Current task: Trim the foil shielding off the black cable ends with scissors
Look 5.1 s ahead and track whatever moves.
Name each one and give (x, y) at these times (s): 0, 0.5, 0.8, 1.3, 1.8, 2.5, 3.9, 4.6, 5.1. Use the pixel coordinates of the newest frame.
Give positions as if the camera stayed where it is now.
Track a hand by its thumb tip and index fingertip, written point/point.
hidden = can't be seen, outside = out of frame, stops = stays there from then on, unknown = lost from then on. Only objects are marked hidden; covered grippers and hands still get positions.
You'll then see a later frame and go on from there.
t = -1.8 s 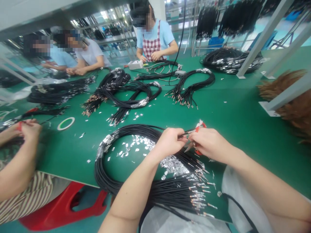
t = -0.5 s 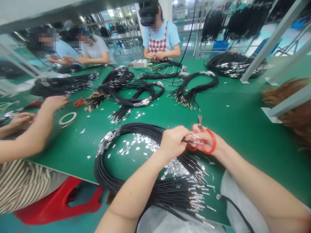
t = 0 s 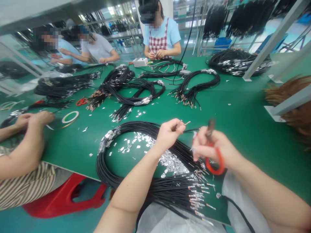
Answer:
red-handled scissors: (212, 150) (197, 137) (191, 140) (194, 137) (196, 144) (197, 144) (208, 129) (205, 131) (198, 141)
small bunch of black cables: (177, 127) (181, 132) (182, 132) (181, 132) (170, 125) (171, 125) (184, 131) (180, 125) (178, 125)
left hand: (184, 126)/(184, 130) (191, 131)/(191, 131) (189, 132)/(189, 127) (187, 131)/(185, 133) (179, 124)/(177, 128) (179, 125)/(177, 129) (190, 131)/(188, 135) (189, 126)/(187, 132) (186, 125)/(184, 129)
right hand: (193, 150)/(205, 145) (184, 135)/(191, 132) (179, 138)/(188, 135) (182, 135)/(191, 133) (185, 139)/(183, 147) (188, 136)/(184, 146) (195, 126)/(202, 125) (193, 126)/(201, 127) (184, 139)/(192, 136)

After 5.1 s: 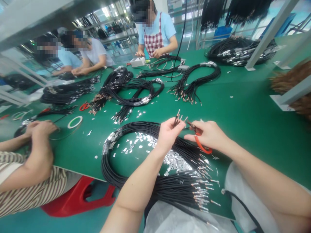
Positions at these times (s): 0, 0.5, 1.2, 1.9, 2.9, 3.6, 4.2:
red-handled scissors: (199, 137) (199, 138) (197, 133) (195, 139) (194, 156) (191, 137) (192, 134)
small bunch of black cables: (177, 122) (176, 123) (184, 130) (184, 136) (173, 123) (175, 125) (179, 128)
left hand: (185, 122)/(184, 126) (185, 123)/(182, 126) (188, 134)/(184, 139) (186, 140)/(183, 143) (179, 120)/(177, 124) (183, 122)/(180, 126) (183, 126)/(184, 128)
right hand: (185, 136)/(192, 133) (185, 137)/(192, 133) (193, 134)/(196, 141) (192, 142)/(193, 146) (182, 155)/(189, 152) (179, 136)/(184, 133) (180, 132)/(191, 132)

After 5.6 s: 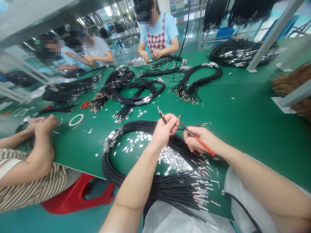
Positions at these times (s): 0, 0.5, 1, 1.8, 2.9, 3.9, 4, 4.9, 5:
red-handled scissors: (199, 140) (198, 139) (200, 140) (205, 120) (206, 124) (202, 138) (202, 137) (197, 134) (197, 135)
small bunch of black cables: (166, 121) (166, 121) (167, 121) (179, 123) (184, 126) (180, 123) (178, 121) (185, 135) (186, 136)
left hand: (178, 116)/(176, 123) (179, 118)/(177, 124) (180, 118)/(178, 125) (188, 127)/(182, 122) (193, 128)/(191, 131) (189, 125)/(187, 127) (185, 123)/(184, 125) (188, 137)/(189, 140) (189, 137)/(188, 141)
right hand: (183, 140)/(187, 140) (185, 134)/(186, 143) (189, 131)/(188, 143) (204, 118)/(202, 118) (196, 121)/(203, 120) (188, 134)/(191, 128) (189, 134)/(192, 128) (193, 138)/(196, 143) (196, 138)/(195, 143)

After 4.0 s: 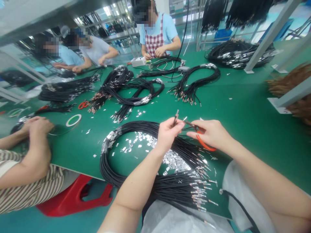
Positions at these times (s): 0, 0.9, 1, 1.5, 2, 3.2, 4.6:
red-handled scissors: (201, 137) (195, 134) (196, 135) (201, 141) (194, 136) (192, 136) (194, 134)
small bunch of black cables: (176, 122) (184, 135) (185, 136) (171, 120) (179, 127) (174, 125) (177, 126)
left hand: (184, 123)/(183, 125) (187, 137)/(188, 140) (188, 137)/(187, 141) (176, 120)/(179, 119) (186, 127)/(186, 127) (186, 125)/(184, 125) (186, 126)/(184, 129)
right hand: (187, 134)/(190, 129) (192, 138)/(194, 143) (194, 138)/(194, 143) (188, 145)/(194, 136) (181, 133)/(192, 130) (179, 136)/(187, 135) (181, 133)/(189, 132)

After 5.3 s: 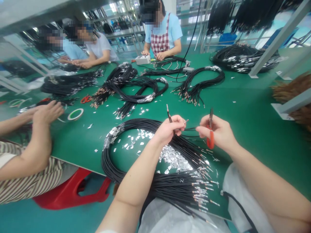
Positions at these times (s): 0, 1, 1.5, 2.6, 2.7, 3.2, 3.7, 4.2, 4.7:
red-handled scissors: (211, 131) (203, 139) (212, 123) (214, 129) (213, 127) (212, 126) (211, 130) stops
small bunch of black cables: (172, 121) (175, 121) (189, 124) (188, 127) (187, 126) (187, 130) (185, 127) (187, 130) (185, 127)
left hand: (186, 124)/(182, 125) (188, 121)/(185, 124) (193, 127)/(187, 124) (194, 127)/(191, 134) (192, 125)/(190, 132) (194, 129)/(190, 135) (196, 126)/(190, 133) (194, 128)/(193, 133) (197, 126)/(191, 133)
right hand: (195, 129)/(201, 126) (192, 129)/(192, 134) (202, 118)/(206, 119) (200, 126)/(206, 127) (200, 124)/(207, 125) (198, 123)/(205, 123) (198, 126)/(206, 128) (198, 123)/(206, 124) (198, 125)/(205, 128)

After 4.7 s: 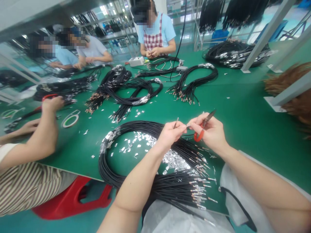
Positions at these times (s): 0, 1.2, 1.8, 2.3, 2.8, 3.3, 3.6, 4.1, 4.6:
red-handled scissors: (203, 127) (198, 136) (197, 128) (197, 136) (206, 131) (198, 140) (205, 131) (195, 136) (189, 142)
small bunch of black cables: (179, 126) (174, 123) (181, 130) (184, 135) (188, 136) (174, 122) (181, 128) (181, 137) (181, 138)
left hand: (190, 125)/(185, 132) (181, 120)/(181, 124) (189, 127)/(186, 133) (191, 138)/(185, 142) (191, 134)/(192, 136) (181, 122)/(180, 123) (187, 130)/(185, 130) (185, 138)/(183, 143) (182, 142)/(178, 144)
right hand: (191, 123)/(198, 126) (183, 134)/(185, 132) (193, 128)/(188, 132) (198, 137)/(193, 141) (193, 136)/(199, 128) (183, 138)/(191, 136) (191, 126)/(198, 124) (194, 137)/(191, 143) (187, 145)/(187, 150)

